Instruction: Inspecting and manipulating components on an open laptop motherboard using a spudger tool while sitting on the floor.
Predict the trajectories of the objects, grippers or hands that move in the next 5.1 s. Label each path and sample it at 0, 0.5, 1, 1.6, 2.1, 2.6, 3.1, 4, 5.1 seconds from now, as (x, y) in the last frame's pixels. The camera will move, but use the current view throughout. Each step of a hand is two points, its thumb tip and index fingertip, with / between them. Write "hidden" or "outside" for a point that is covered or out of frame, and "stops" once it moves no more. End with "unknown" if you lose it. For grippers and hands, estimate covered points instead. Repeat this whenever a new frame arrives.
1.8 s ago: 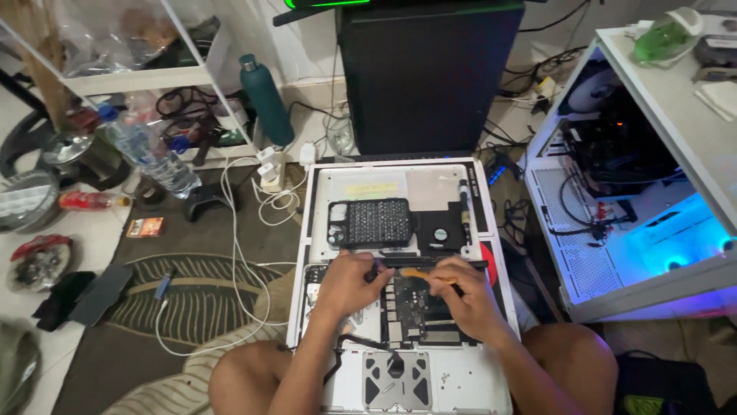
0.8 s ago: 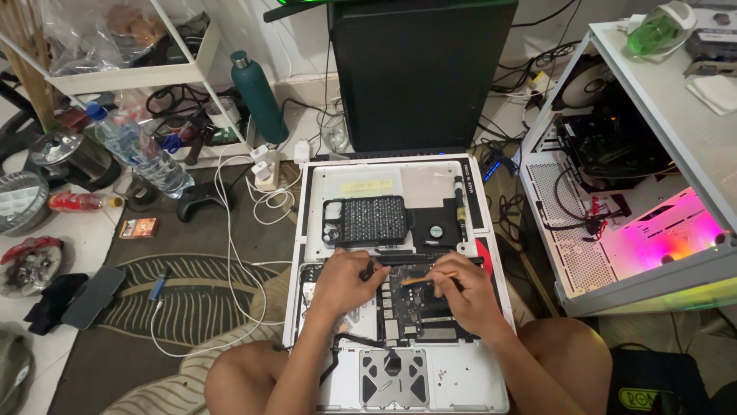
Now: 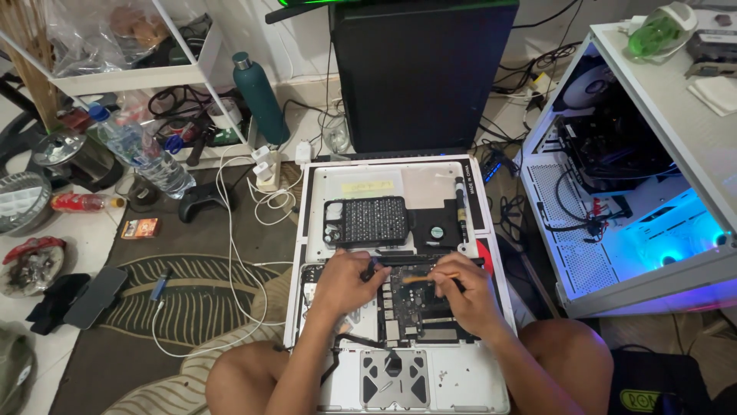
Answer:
right hand: (433, 274)/(427, 283) (432, 273)/(425, 281) (434, 274)/(425, 283) (439, 275)/(436, 284) (440, 273)/(435, 277) (442, 269)/(435, 274) (437, 275)/(431, 281) (443, 267)/(435, 275) (451, 264)/(443, 274)

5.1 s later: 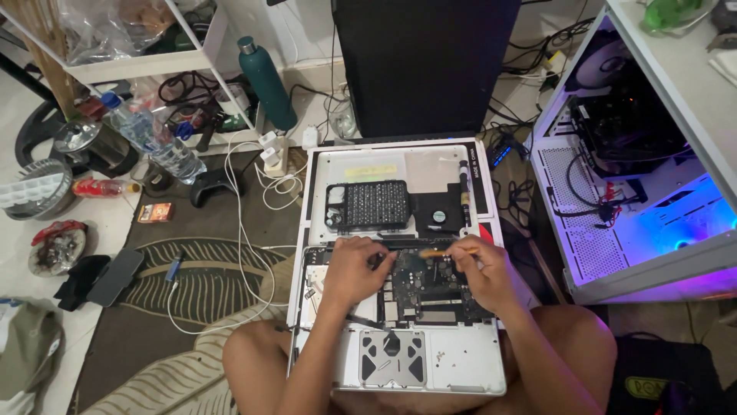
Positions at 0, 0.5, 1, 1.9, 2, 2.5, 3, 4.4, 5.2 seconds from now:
small orange-handled brush: (447, 252) (450, 253) (450, 252) (459, 252) (457, 250) (461, 248) (466, 250) (474, 244) (504, 232)
right hand: (456, 248)/(448, 258) (456, 246)/(448, 255) (457, 247)/(451, 258) (465, 242)/(458, 255) (465, 243)/(459, 255) (469, 239)/(461, 253) (476, 239)/(468, 252) (481, 233)/(473, 249) (526, 216)/(513, 225)

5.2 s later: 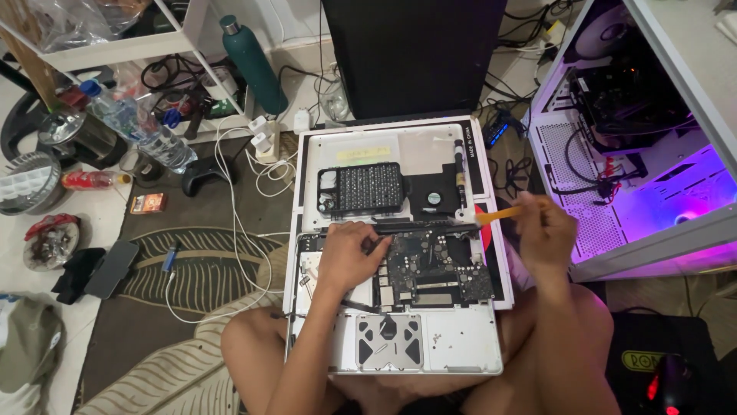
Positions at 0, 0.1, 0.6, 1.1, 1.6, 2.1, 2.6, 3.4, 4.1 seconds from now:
small orange-handled brush: (502, 213) (479, 219) (458, 243) (460, 251) (486, 264) (488, 256) (494, 252) (471, 248) (455, 249)
right hand: (525, 195)/(512, 205) (504, 206)/(492, 214) (458, 234)/(454, 246) (468, 232)/(465, 250) (477, 235)/(484, 257) (483, 228)/(483, 246) (491, 222)/(491, 243) (475, 221)/(472, 238) (463, 228)/(459, 245)

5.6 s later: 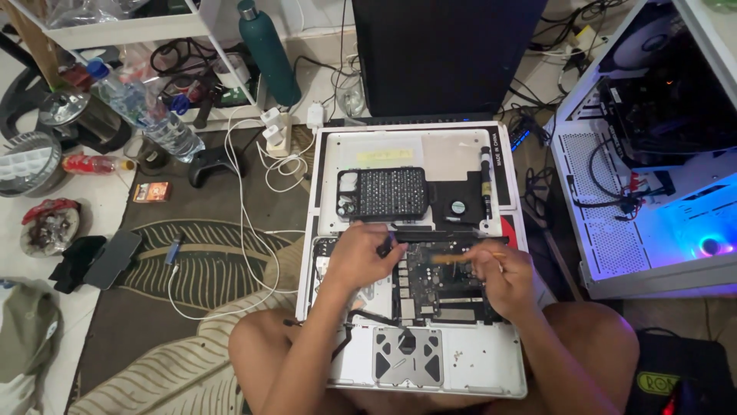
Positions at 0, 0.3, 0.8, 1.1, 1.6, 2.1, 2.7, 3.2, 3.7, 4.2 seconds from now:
small orange-handled brush: (461, 258) (460, 258) (460, 281) (452, 284) (435, 280) (438, 295) (445, 314) (441, 320) (439, 320) (435, 313)
right hand: (479, 250)/(466, 263) (475, 255)/(464, 266) (465, 270)/(456, 278) (460, 274)/(452, 282) (446, 282)/(436, 285) (444, 298)/(436, 300) (444, 314)/(439, 317) stops

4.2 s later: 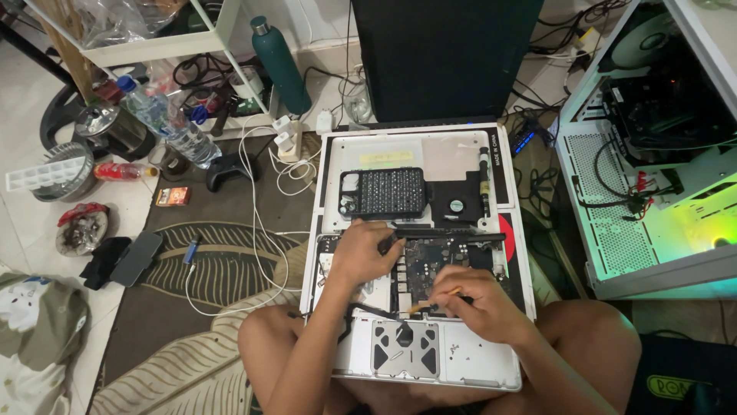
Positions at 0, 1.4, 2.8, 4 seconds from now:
small orange-handled brush: (431, 301) (446, 300) (432, 257) (445, 270)
right hand: (438, 301)/(432, 305) (447, 283)/(444, 301) (439, 276)/(429, 264) (453, 269)/(446, 278)

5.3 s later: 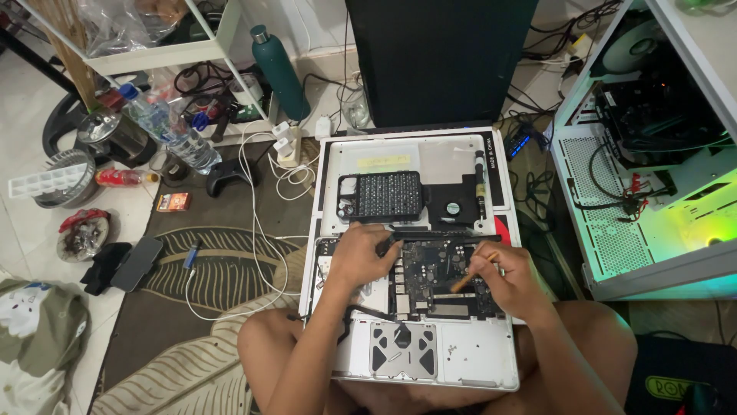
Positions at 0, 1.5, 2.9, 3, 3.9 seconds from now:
small orange-handled brush: (471, 274) (471, 262) (467, 255) (468, 253) (472, 244)
right hand: (471, 256)/(471, 278) (483, 244)/(474, 257) (476, 247)/(472, 259) (477, 245)/(472, 259) (486, 238)/(474, 247)

